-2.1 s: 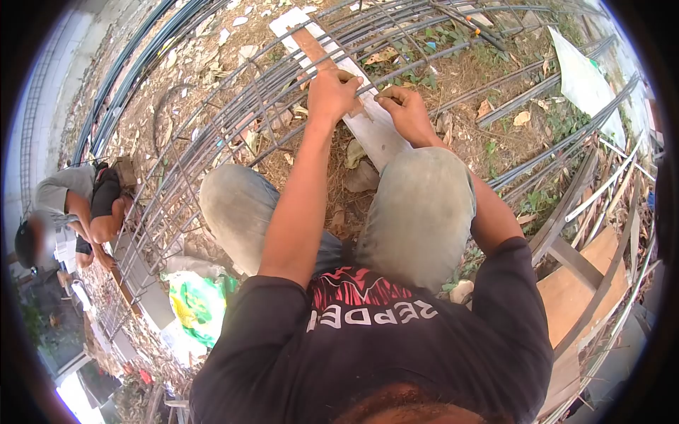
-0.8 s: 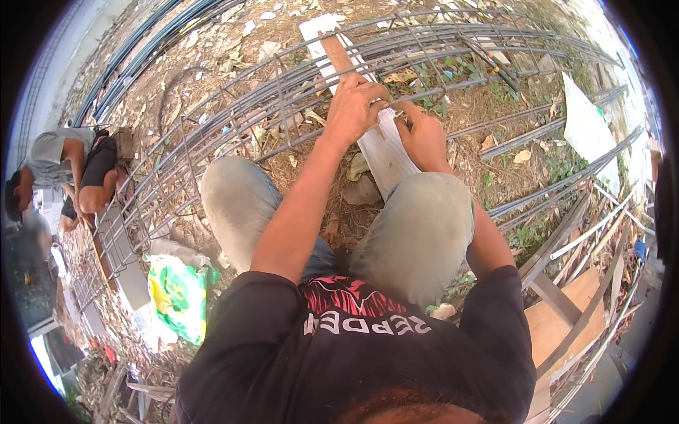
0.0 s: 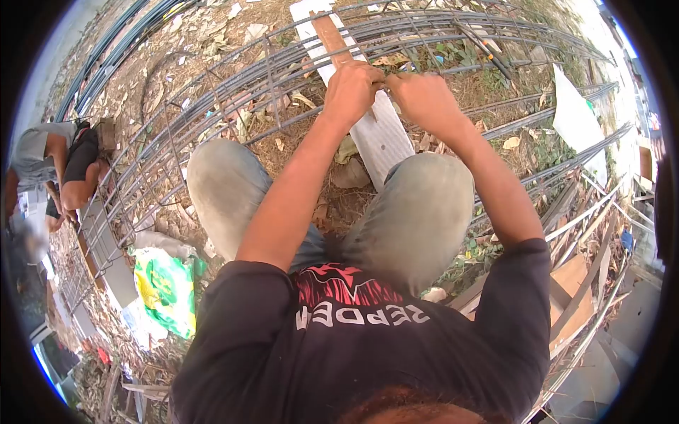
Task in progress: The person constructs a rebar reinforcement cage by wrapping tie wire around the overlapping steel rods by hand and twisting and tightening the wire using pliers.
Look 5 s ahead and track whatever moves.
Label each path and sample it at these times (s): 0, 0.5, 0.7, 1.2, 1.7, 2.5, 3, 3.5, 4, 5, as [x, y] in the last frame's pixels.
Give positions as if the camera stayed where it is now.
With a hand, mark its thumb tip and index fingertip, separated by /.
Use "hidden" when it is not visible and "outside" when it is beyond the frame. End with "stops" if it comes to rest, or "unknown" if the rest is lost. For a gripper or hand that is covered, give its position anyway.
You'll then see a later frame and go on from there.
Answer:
thin tie wire: [386, 81] [379, 69] [378, 72] [383, 68] [388, 81] [387, 90] [398, 106] [398, 106] [401, 97] [396, 109]
left hand: [376, 84]/[381, 80] [378, 85]/[380, 81] [381, 87]/[382, 83] [385, 88]/[384, 84] [384, 88]/[384, 83] [383, 94]/[382, 84] [387, 96]/[383, 82] [383, 89]/[383, 82] stops
right hand: [393, 92]/[396, 88] [388, 71]/[387, 66] [385, 72]/[383, 69] [393, 67]/[394, 61] [408, 99]/[390, 69] [394, 98]/[398, 98] [404, 114]/[412, 115] [414, 111]/[418, 102] [412, 114]/[411, 97] [405, 128]/[409, 113]

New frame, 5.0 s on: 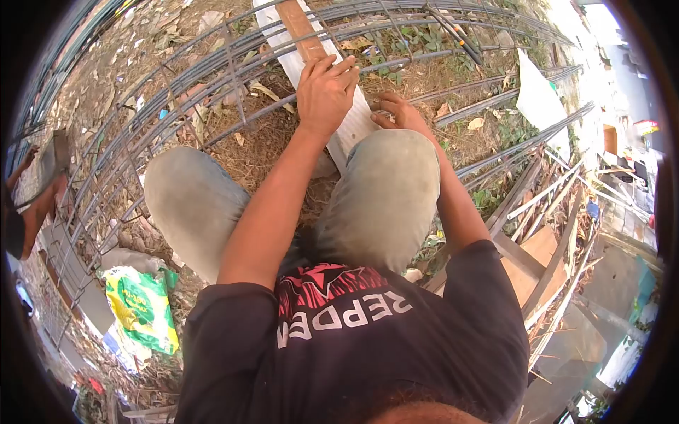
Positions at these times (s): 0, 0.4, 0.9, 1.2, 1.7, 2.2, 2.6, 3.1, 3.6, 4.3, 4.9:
black and orange pliers: [456, 35] [456, 35] [456, 35] [456, 35] [456, 35] [456, 35] [456, 35] [456, 35] [449, 23] [431, 127] [388, 66]
thin tie wire: [367, 96] [368, 98] [355, 64] [360, 78] [366, 78] [355, 75] [356, 74] [356, 74] [356, 74] [362, 74] [370, 70]
left hand: [355, 77]/[355, 69] [356, 77]/[356, 69] [355, 78]/[355, 71] [355, 76]/[354, 69] [358, 16]/outside [344, 44]/[333, 13] [343, 43]/[335, 14] [349, 41]/[346, 8] [360, 49]/[353, 34] [372, 64]/[354, 62] [353, 61]/[357, 63]
right hand: [377, 116]/[380, 100] [384, 118]/[381, 120] [365, 65]/[369, 64] [371, 91]/[380, 92] [393, 78]/[381, 77] [356, 84]/[363, 85] [403, 96]/[402, 91] [487, 130]/[488, 127] [463, 40]/[465, 29] [468, 159]/[459, 142] [433, 68]/[428, 68]

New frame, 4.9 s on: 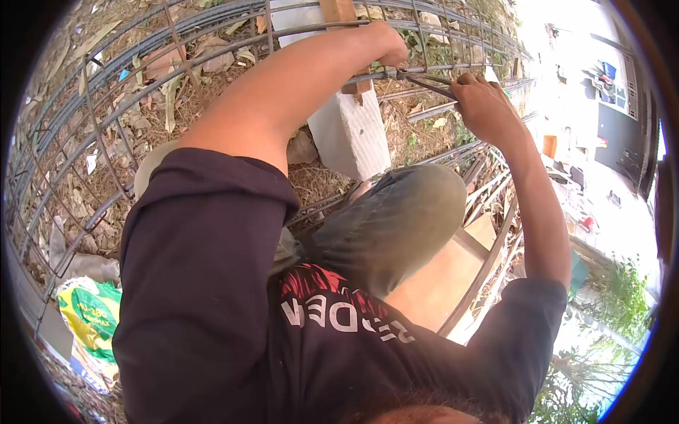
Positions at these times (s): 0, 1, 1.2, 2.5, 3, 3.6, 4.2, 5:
black and orange pliers: [428, 83] [418, 93] [418, 86] [408, 117] [411, 114] [422, 118] [423, 105] [421, 102]
right hand: [468, 101]/[459, 96] [441, 114]/[446, 95] [444, 101]/[442, 83] [421, 132]/[416, 129] [414, 160]/[421, 133] [431, 127]/[433, 138] [439, 128]/[449, 111] [444, 132]/[454, 108]

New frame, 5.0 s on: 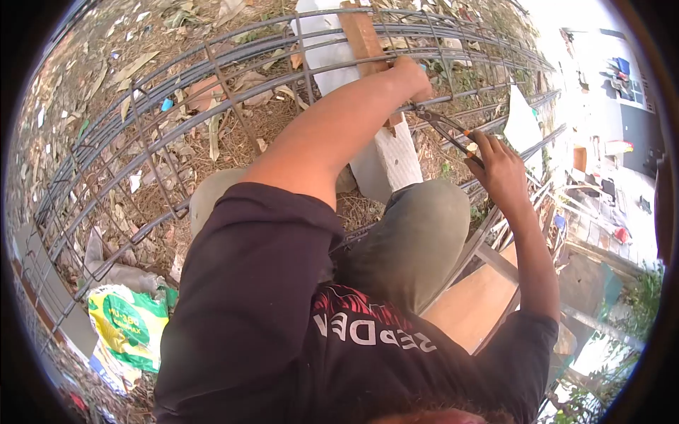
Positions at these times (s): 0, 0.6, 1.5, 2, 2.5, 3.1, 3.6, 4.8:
black and orange pliers: [448, 131] [467, 148] [473, 139] [474, 138] [468, 145] [450, 133] [458, 151] hidden
left hand: [408, 93]/[406, 96] [444, 159]/[461, 138] [456, 144]/[468, 127] [456, 138]/[468, 127] [452, 146]/[457, 141] [493, 61]/[479, 52] [434, 277]/[406, 247] unknown
right hand: [471, 158]/[478, 134] [471, 167]/[472, 152] [490, 159]/[500, 148] [495, 161]/[500, 152] [477, 170]/[485, 163] [469, 160]/[475, 161] [468, 160]/[460, 161] unknown

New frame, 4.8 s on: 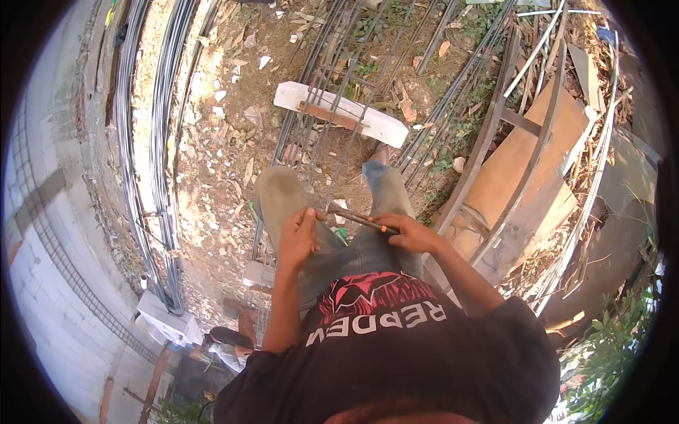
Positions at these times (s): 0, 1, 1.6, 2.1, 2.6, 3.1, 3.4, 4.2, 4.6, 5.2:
black and orange pliers: [363, 219] [198, 97] outside outside outside outside outside outside outside [269, 29]
left hand: [309, 209]/[321, 219] [182, 131]/[187, 134] outside/[236, 8] outside outside outside outside outside outside outside
right hand: [394, 241]/[374, 227] [186, 126]/[200, 113] [216, 7]/outside [422, 24]/[429, 27] [454, 46]/[467, 39] [448, 41]/[456, 44] [454, 13]/[456, 20] outside outside [259, 24]/[254, 28]

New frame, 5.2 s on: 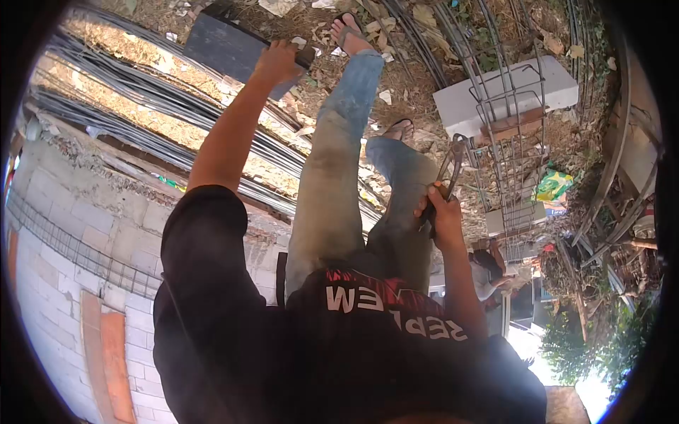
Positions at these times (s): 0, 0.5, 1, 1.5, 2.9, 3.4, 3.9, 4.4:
black and orange pliers: [446, 180] [428, 201] [440, 162] [470, 169] [507, 229] [506, 222] [469, 267] [481, 197]
low black wooden stool: [242, 50] [224, 52] [227, 64] [374, 152] hidden hidden hidden hidden
left hand: [294, 71]/[295, 45] [278, 67]/[278, 64] [281, 113]/[284, 105] [398, 158]/[404, 139] [415, 238]/[414, 230] [435, 275]/[449, 272] [456, 256]/[456, 246] [481, 271]/[482, 260]
right hand: [432, 188]/[428, 192] [421, 207]/[417, 213] [434, 173]/[431, 174] [468, 183]/[468, 182] [504, 226]/[501, 223] [499, 215]/[499, 212] [463, 262]/[470, 255] [474, 194]/[473, 191]

